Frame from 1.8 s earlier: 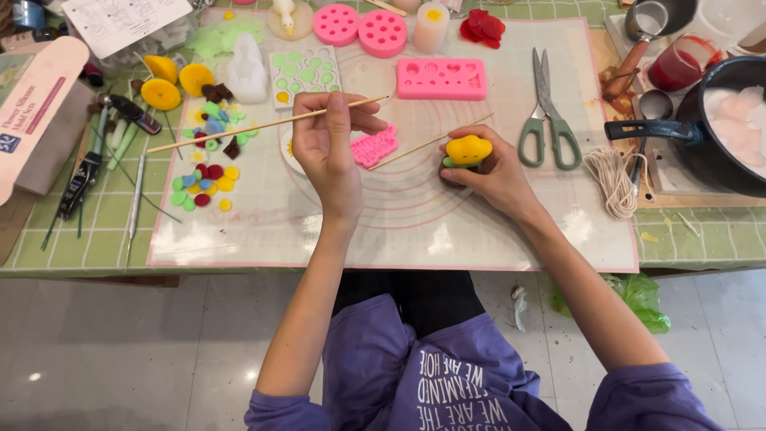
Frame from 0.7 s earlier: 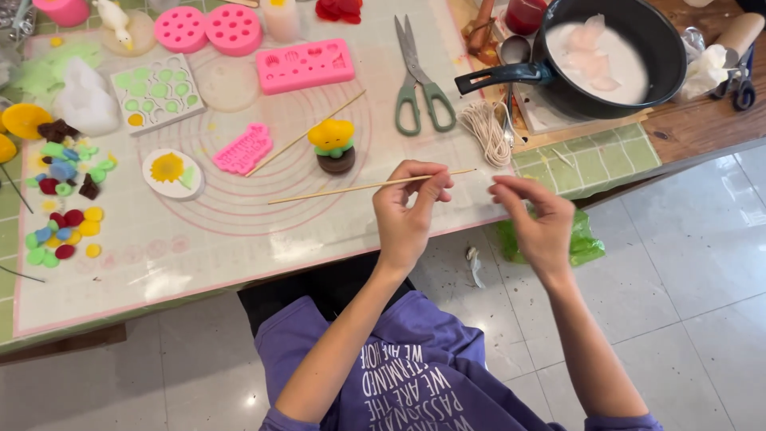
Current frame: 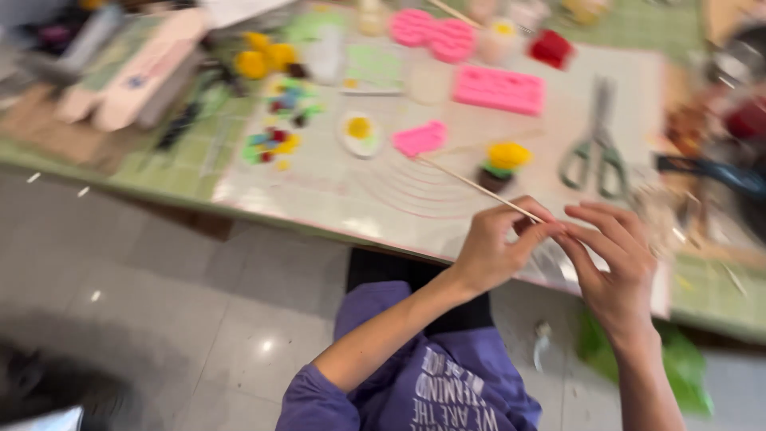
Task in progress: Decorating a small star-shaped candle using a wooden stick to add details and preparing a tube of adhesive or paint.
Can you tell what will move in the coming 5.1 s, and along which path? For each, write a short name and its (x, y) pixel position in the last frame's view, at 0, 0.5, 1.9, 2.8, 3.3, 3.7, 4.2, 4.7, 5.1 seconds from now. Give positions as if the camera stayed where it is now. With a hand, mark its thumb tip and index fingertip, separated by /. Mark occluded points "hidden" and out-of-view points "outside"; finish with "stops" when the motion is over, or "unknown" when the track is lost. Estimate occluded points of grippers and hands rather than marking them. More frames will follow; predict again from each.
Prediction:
long wooden stick: (485, 192) (365, 145) (423, 116) (422, 123) (421, 116) (419, 106) outside outside outside
red glue tube: hidden hidden hidden hidden outside (235, 3) (579, 243) (648, 296) (682, 289)
small black tube cap: hidden hidden hidden hidden hidden outside (626, 232) (704, 299) hidden
left hand: (554, 228)/(554, 225) (411, 205)/(409, 183) (220, 23)/(220, 14) (246, 1)/outside outside (201, 11)/(211, 22) (542, 246)/(541, 256) (614, 287)/(610, 297) (651, 297)/(685, 273)
right hand: (561, 238)/(563, 223) (422, 217)/(417, 210) (416, 196)/(412, 204) (418, 194)/(417, 203) (423, 188)/(413, 199) (411, 176)/(411, 183) (719, 186)/(694, 196) outside outside

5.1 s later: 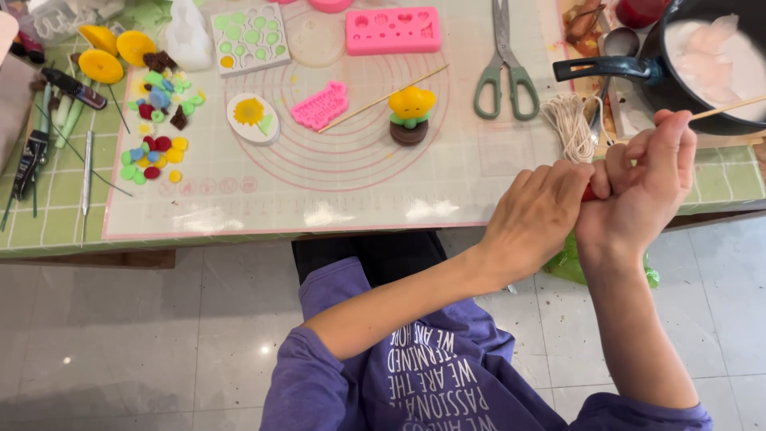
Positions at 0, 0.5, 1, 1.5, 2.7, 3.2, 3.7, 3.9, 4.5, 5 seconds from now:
long wooden stick: (730, 107) outside outside (753, 100) outside outside outside outside outside outside
red glue tube: (586, 192) (570, 199) (559, 206) (554, 195) (579, 191) (574, 200) (589, 203) (595, 212) (583, 168) (563, 137)
left hand: (564, 206)/(585, 176) (566, 212)/(557, 177) (561, 218)/(548, 184) (576, 205)/(559, 191) (601, 209)/(586, 193) (599, 215)/(580, 196) (608, 211)/(586, 195) (602, 208)/(585, 214) (590, 168)/(568, 174) (574, 149)/(549, 139)
right hand: (688, 120)/(659, 128) (663, 132)/(639, 130) (650, 131)/(625, 134) (673, 141)/(646, 144) (697, 115)/(677, 117) (695, 140)/(672, 139) (706, 177)/(683, 169) (702, 183)/(681, 176) (739, 182)/(717, 174) (703, 178)/(686, 171)

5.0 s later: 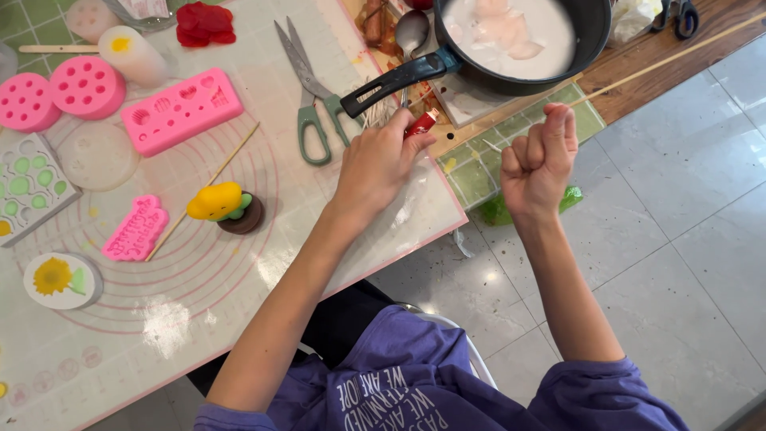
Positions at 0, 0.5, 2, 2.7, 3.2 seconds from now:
long wooden stick: (662, 62) (647, 62) (615, 64) (634, 58) (621, 33)
red glue tube: (419, 126) (432, 131) hidden (439, 128) (440, 160)
left hand: (434, 135)/(408, 133) (431, 139)/(426, 129) (420, 139)/(421, 125) (438, 135)/(435, 113) (460, 161)/(452, 145)
right hand: (566, 114)/(547, 113) (553, 113)/(534, 112) (541, 110)/(522, 115) (552, 106)/(533, 108) (559, 84)/(538, 83)

